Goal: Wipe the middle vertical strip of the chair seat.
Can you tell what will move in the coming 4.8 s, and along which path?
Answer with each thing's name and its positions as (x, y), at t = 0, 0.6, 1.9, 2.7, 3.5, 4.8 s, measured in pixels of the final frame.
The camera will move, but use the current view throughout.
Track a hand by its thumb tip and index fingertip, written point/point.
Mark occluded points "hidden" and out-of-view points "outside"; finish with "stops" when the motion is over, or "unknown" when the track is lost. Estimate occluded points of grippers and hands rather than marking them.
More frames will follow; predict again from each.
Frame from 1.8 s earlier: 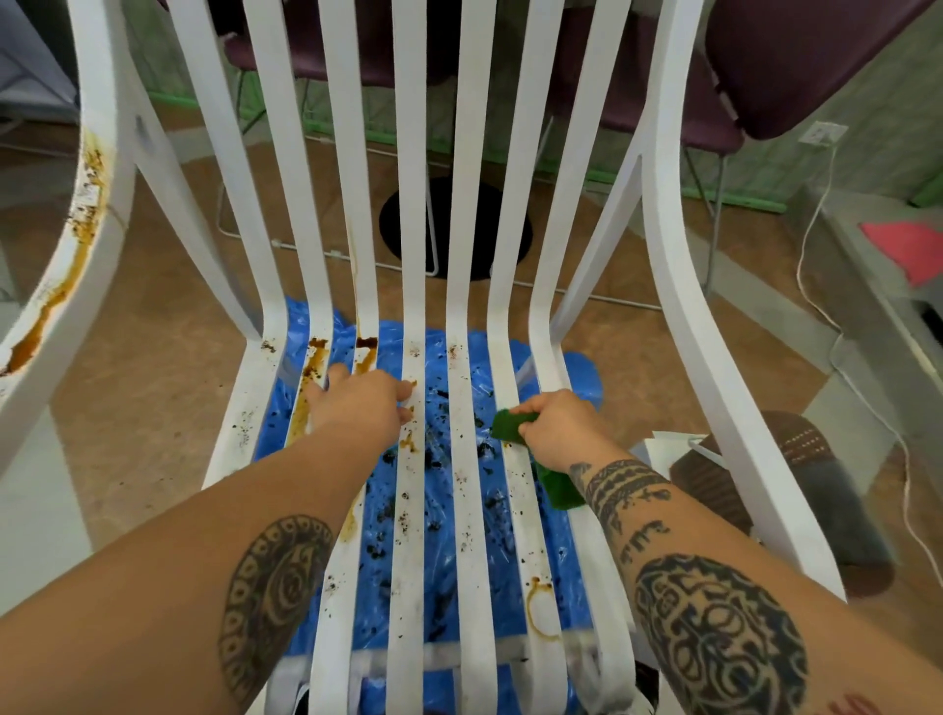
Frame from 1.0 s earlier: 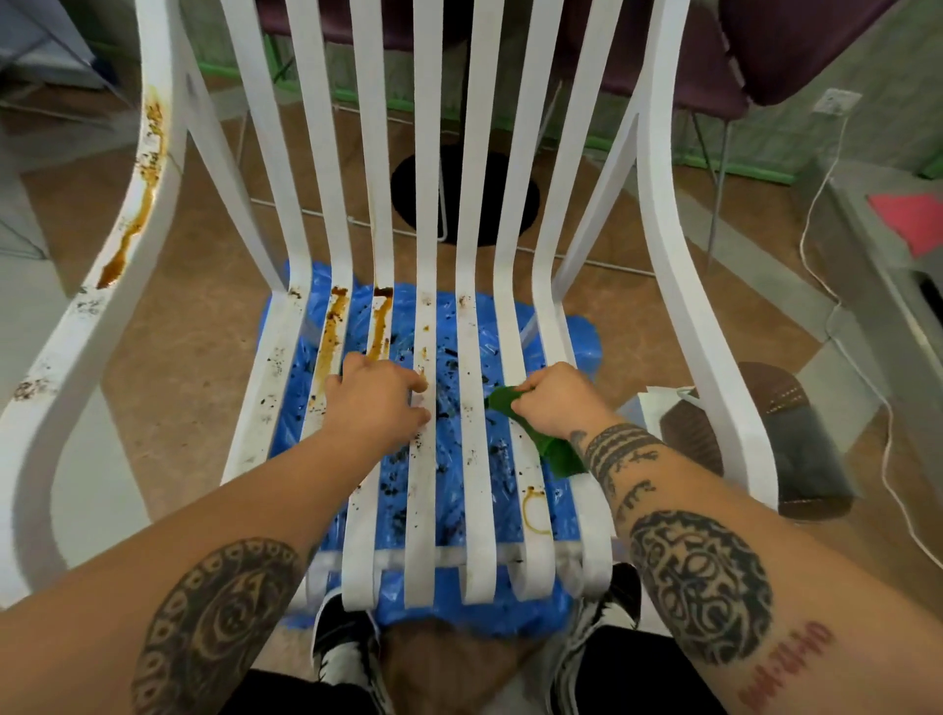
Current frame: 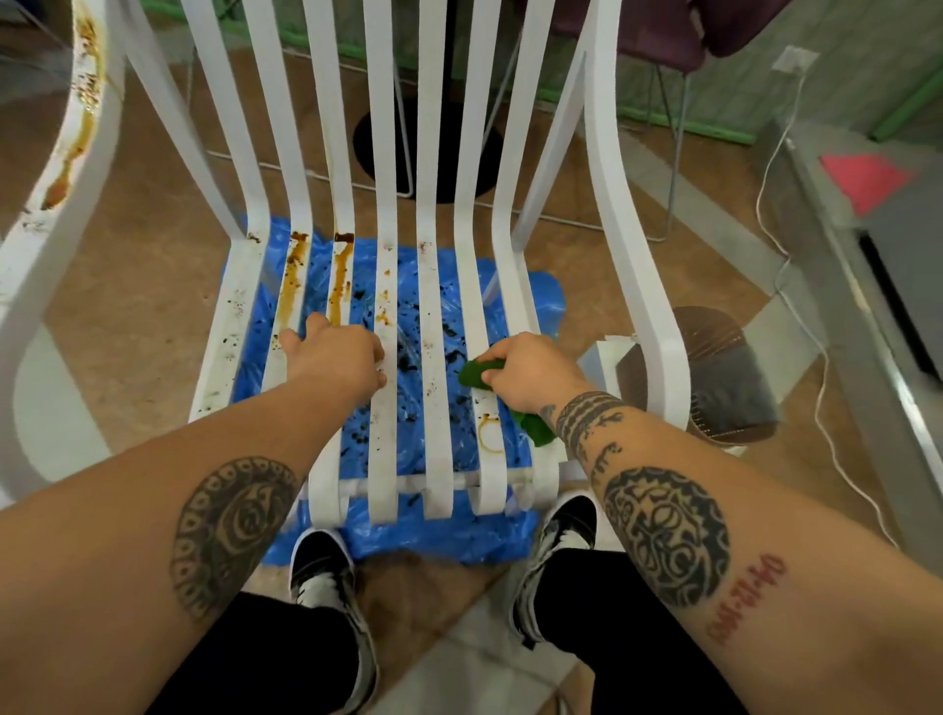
green cleaning cloth: (494, 386) (492, 428) (414, 441) (388, 379) (384, 353) (408, 324)
left hand: (383, 374)/(373, 367) (383, 379)/(371, 364) (407, 387)/(399, 390) (393, 314)/(423, 330) (310, 300)/(369, 314) (387, 285)/(397, 288)
right hand: (486, 373)/(479, 362) (495, 423)/(486, 402) (428, 410)/(442, 381) (416, 294)/(394, 326) (464, 320)/(463, 291) (433, 274)/(426, 275)

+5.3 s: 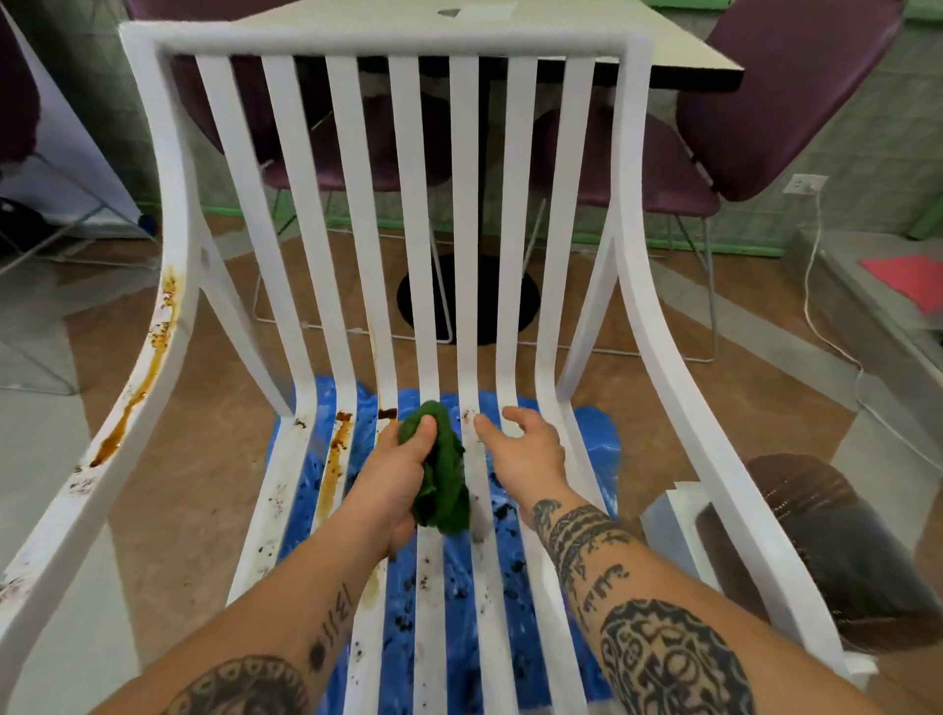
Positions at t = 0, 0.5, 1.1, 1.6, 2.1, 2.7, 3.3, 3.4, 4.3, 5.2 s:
green cleaning cloth: (439, 469) (469, 381) (485, 423) (483, 418) (475, 421) (486, 471) (472, 396) (473, 405) (491, 511) (499, 611)
left hand: (431, 419)/(437, 422) (471, 386)/(469, 375) (471, 406)/(468, 409) (459, 423)/(465, 413) (455, 425)/(462, 414) (468, 463)/(484, 451) (443, 406)/(455, 403) (444, 412)/(450, 411) (476, 505)/(473, 504) (467, 621)/(481, 594)
right hand: (467, 411)/(499, 406) (519, 444)/(534, 419) (515, 445)/(526, 423) (514, 444)/(527, 423) (514, 445)/(527, 424) (520, 461)/(522, 434) (521, 483)/(527, 452) (521, 482)/(527, 453) (525, 487)/(528, 458) (545, 589)/(543, 546)

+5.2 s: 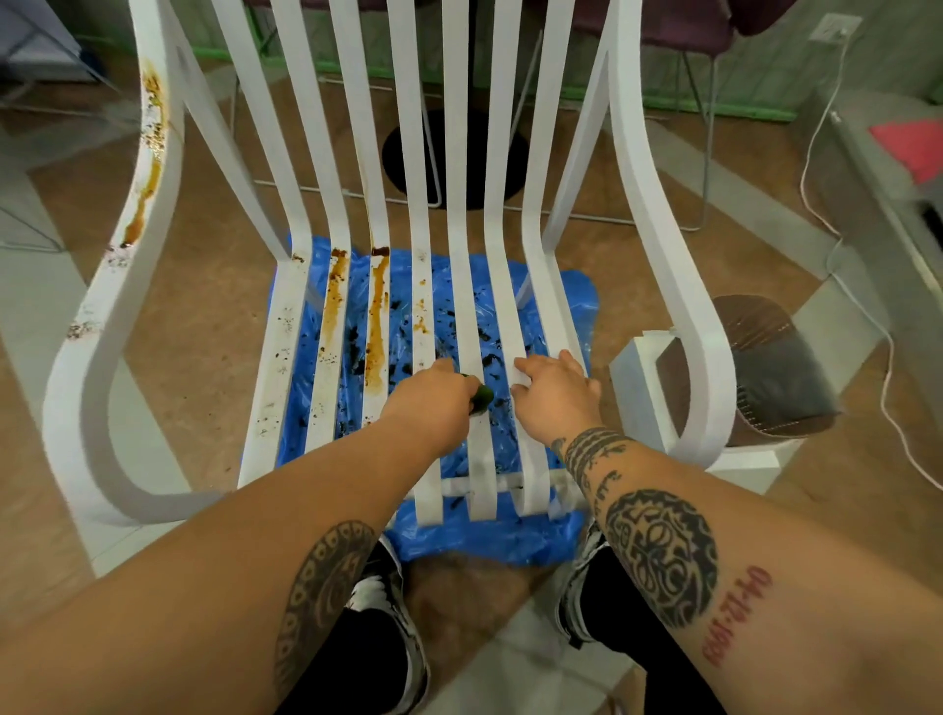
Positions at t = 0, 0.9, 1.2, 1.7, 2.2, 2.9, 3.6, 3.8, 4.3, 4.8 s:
green cleaning cloth: (480, 398) (477, 336) (493, 367) (500, 448) (489, 488) (464, 464) (450, 371) (427, 355) (419, 369) (416, 436)
left hand: (454, 403)/(466, 388) (465, 341)/(463, 309) (471, 369)/(483, 355) (486, 443)/(493, 429) (469, 510)/(475, 476) (442, 435)/(450, 429) (381, 376)/(374, 281) (347, 388)/(346, 280) (309, 297)/(389, 305) (376, 338)/(404, 348)
right hand: (519, 382)/(519, 354) (521, 392)/(518, 364) (521, 392)/(516, 364) (546, 415)/(522, 374) (558, 438)/(527, 393) (481, 404)/(478, 437) (514, 307)/(549, 272) (522, 263)/(568, 211) (525, 218)/(546, 182) (447, 373)/(425, 401)

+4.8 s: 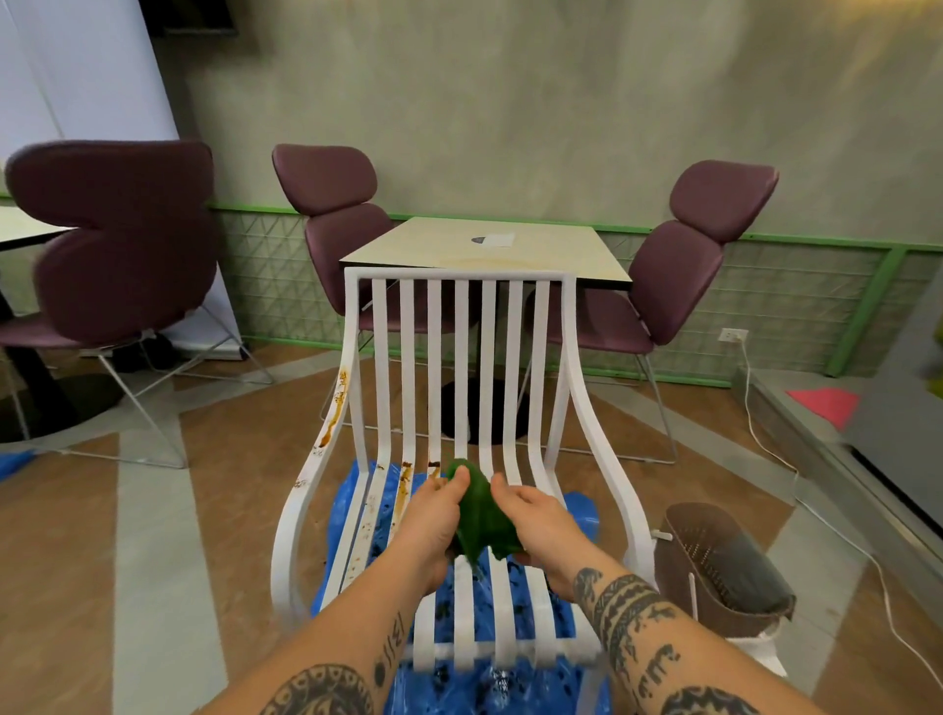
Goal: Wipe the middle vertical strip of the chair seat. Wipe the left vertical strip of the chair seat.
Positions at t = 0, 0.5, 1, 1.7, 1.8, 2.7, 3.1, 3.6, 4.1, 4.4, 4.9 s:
green cleaning cloth: (479, 513) (492, 539) (482, 490) (459, 458) (457, 460) (459, 475) (468, 490) (467, 506) (472, 516) (464, 526) (450, 552)
left hand: (467, 469)/(473, 481) (483, 513)/(486, 525) (466, 478)/(461, 480) (370, 483)/(371, 474) (373, 485)/(368, 476) (372, 499)/(369, 495) (367, 499)/(366, 492) (365, 501)/(363, 493) (368, 498)/(361, 490) (369, 499)/(363, 491) (412, 504)/(407, 501)
right hand: (494, 476)/(484, 495) (500, 498)/(488, 516) (489, 473)/(488, 474) (474, 462)/(457, 450) (473, 461)/(458, 452) (457, 473)/(462, 468) (462, 479)/(470, 479) (465, 497)/(467, 494) (486, 503)/(466, 506) (484, 526)/(458, 516) (467, 552)/(447, 540)

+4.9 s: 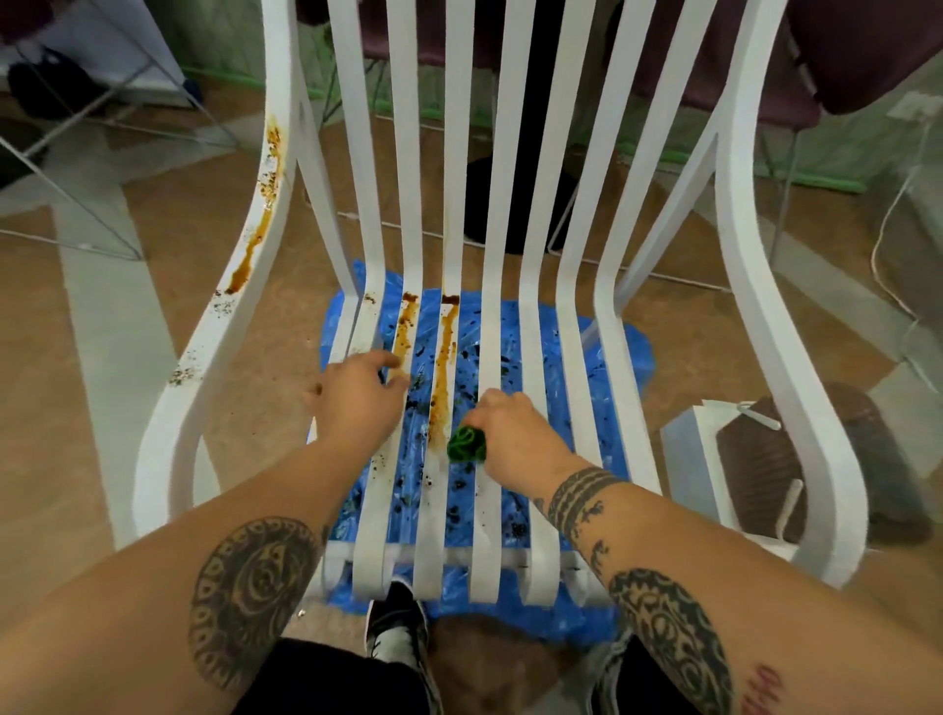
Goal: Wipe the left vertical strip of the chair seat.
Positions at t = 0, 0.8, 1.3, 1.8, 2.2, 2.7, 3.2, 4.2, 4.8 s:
green cleaning cloth: (467, 444) (478, 488) (499, 582) (524, 509) (522, 609) (549, 607) (562, 599) (529, 353) (471, 468)
left hand: (410, 372)/(404, 364) (449, 474)/(444, 461) (449, 497)/(452, 482) (485, 527)/(500, 489) (406, 589)/(486, 542) (449, 515)/(529, 447) (465, 488)/(490, 489) (390, 406)/(394, 382) (396, 433)/(406, 409)
right hand: (493, 447)/(463, 424) (504, 506)/(480, 475) (515, 582)/(494, 549) (553, 485)/(550, 462) (568, 504)/(512, 524) (546, 527)/(535, 517) (606, 519)/(633, 535) (531, 347)/(535, 332) (493, 472)/(470, 451)

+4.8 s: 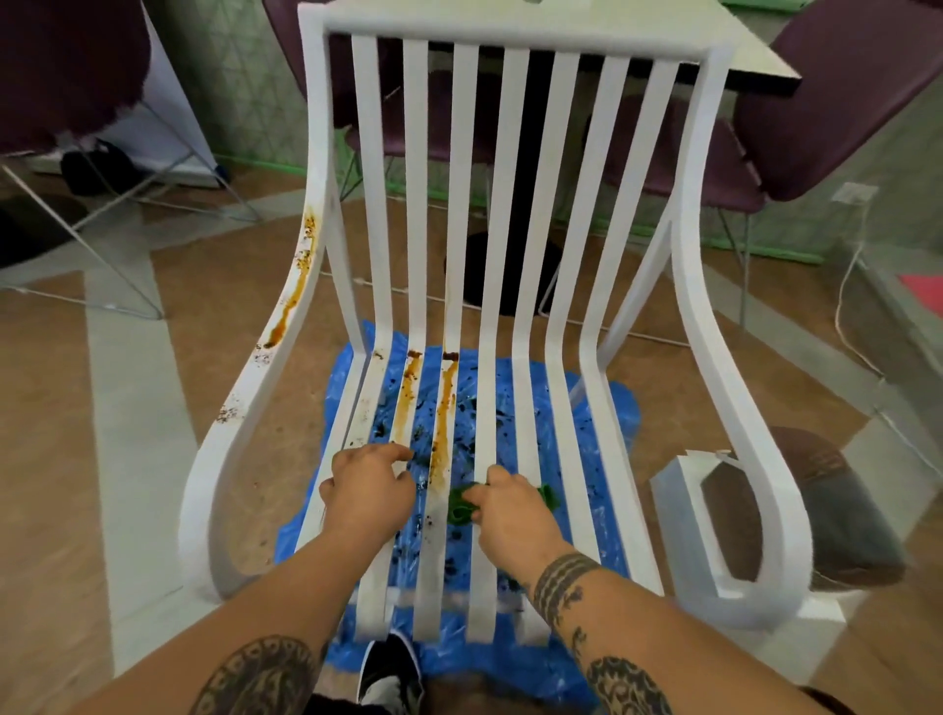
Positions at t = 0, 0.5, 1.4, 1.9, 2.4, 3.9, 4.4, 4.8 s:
green cleaning cloth: (469, 506) (512, 555) (414, 401) (435, 263) (450, 286) (467, 341) (453, 301) (453, 326)
left hand: (401, 470)/(410, 449) (454, 504)/(460, 493) (410, 375)/(407, 373) (440, 257)/(430, 257) (454, 276)/(441, 288) (445, 341)/(451, 336) (430, 308)/(445, 287) (426, 327)/(445, 321)
right hand: (489, 508)/(468, 490) (505, 510)/(506, 495) (553, 395)/(565, 386) (513, 379)/(542, 364) (511, 385)/(533, 384) (512, 387)/(533, 386) (510, 388)/(530, 394) (509, 388)/(529, 398)

